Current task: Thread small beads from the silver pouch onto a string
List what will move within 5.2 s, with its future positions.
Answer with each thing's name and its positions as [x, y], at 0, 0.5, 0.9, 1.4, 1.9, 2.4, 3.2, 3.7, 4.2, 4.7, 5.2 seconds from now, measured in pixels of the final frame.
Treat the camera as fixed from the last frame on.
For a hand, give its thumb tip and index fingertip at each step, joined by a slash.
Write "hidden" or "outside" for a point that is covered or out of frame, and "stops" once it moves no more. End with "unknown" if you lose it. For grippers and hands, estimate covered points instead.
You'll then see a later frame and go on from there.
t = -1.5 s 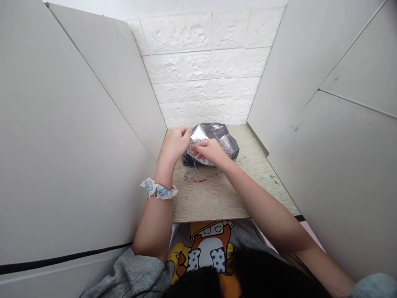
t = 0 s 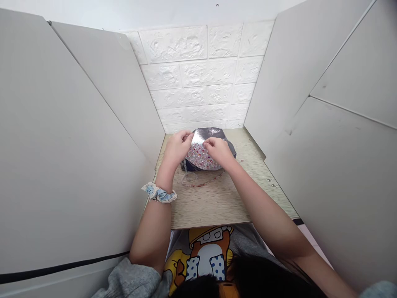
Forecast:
left hand: [194, 136]/[195, 139] [190, 139]/[188, 146] [188, 137]/[191, 141] [205, 138]/[202, 150] [201, 143]/[198, 152] [196, 136]/[195, 142] [199, 150]/[196, 155] [204, 149]/[200, 156] [202, 145]/[202, 151] stops

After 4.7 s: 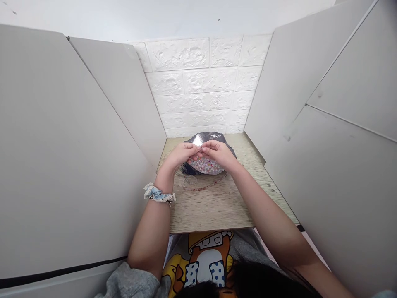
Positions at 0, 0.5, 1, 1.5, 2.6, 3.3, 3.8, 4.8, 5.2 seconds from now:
left hand: [203, 147]/[202, 154] [204, 148]/[203, 155] [204, 147]/[204, 154] [192, 133]/[195, 139] [207, 152]/[205, 159] [207, 158]/[208, 165] [207, 158]/[209, 165] [207, 153]/[200, 165] [209, 150]/[202, 162]
right hand: [203, 150]/[201, 148] [202, 149]/[201, 148] [203, 150]/[201, 151] [205, 166]/[205, 170] [209, 154]/[207, 155] [208, 157]/[207, 157] [208, 156]/[208, 156] [208, 155]/[203, 156] [209, 152]/[205, 152]

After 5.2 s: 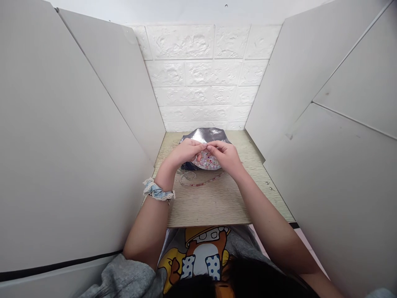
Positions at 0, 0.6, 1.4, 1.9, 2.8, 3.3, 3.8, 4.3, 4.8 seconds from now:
left hand: [209, 145]/[201, 158] [209, 146]/[205, 157] [209, 143]/[206, 151] [210, 144]/[206, 150] [209, 157]/[200, 161] [209, 154]/[207, 159] [205, 154]/[198, 158] [208, 154]/[202, 160] [206, 152]/[201, 158]
right hand: [209, 147]/[204, 148] [212, 146]/[207, 151] [213, 143]/[212, 150] [215, 165]/[211, 168] [212, 155]/[209, 158] [210, 153]/[208, 154] stops

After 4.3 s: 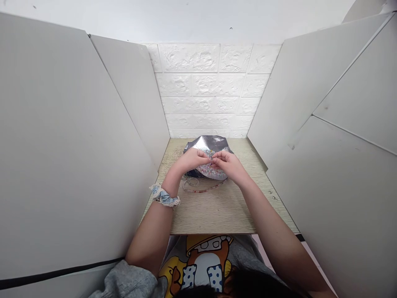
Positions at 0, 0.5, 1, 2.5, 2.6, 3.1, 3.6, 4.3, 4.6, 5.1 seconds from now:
left hand: [213, 161]/[207, 167] [211, 159]/[206, 165] [213, 156]/[208, 161] [214, 153]/[211, 158] [213, 152]/[211, 157] [213, 150]/[212, 153] stops
right hand: [214, 160]/[213, 160] [215, 159]/[213, 158] [215, 157]/[213, 157] [214, 153]/[214, 153] [215, 151]/[214, 152] [217, 150]/[217, 150] stops

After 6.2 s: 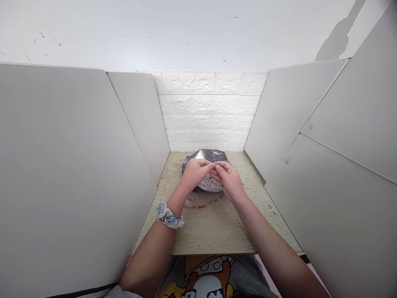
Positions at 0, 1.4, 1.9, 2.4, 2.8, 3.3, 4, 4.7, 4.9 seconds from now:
left hand: [215, 165]/[215, 169] [212, 164]/[209, 168] [208, 160]/[208, 165] [208, 160]/[208, 163] [213, 170]/[211, 173] [206, 162]/[206, 165] [207, 163]/[205, 166] [209, 164]/[207, 169] [209, 166]/[209, 171]
right hand: [216, 165]/[216, 165] [212, 177]/[214, 183] [217, 184]/[211, 185] [213, 188]/[209, 188] [208, 186]/[206, 186] [219, 168]/[215, 169] [209, 176]/[205, 172] [210, 174]/[206, 176] [210, 175]/[205, 177]

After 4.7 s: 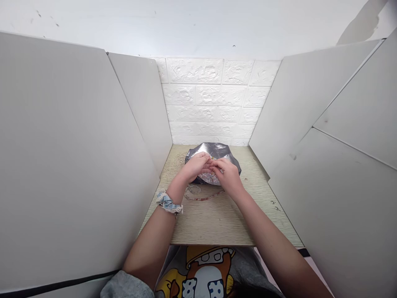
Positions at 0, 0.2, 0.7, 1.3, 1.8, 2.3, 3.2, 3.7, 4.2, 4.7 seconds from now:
left hand: [212, 156]/[211, 161] [213, 158]/[212, 163] [210, 161]/[206, 167] [209, 171]/[206, 176] [209, 172]/[207, 178] [214, 165]/[208, 170] [213, 167]/[207, 171] [211, 168]/[204, 171] [213, 168]/[207, 176] [218, 165]/[215, 173]
right hand: [214, 167]/[209, 168] [213, 168]/[208, 170] [217, 180]/[216, 184] [220, 181]/[214, 182] [216, 183]/[214, 185] [219, 166]/[217, 167] [217, 168]/[215, 166] [216, 169]/[214, 169] [214, 170]/[212, 170] [216, 166]/[213, 165]

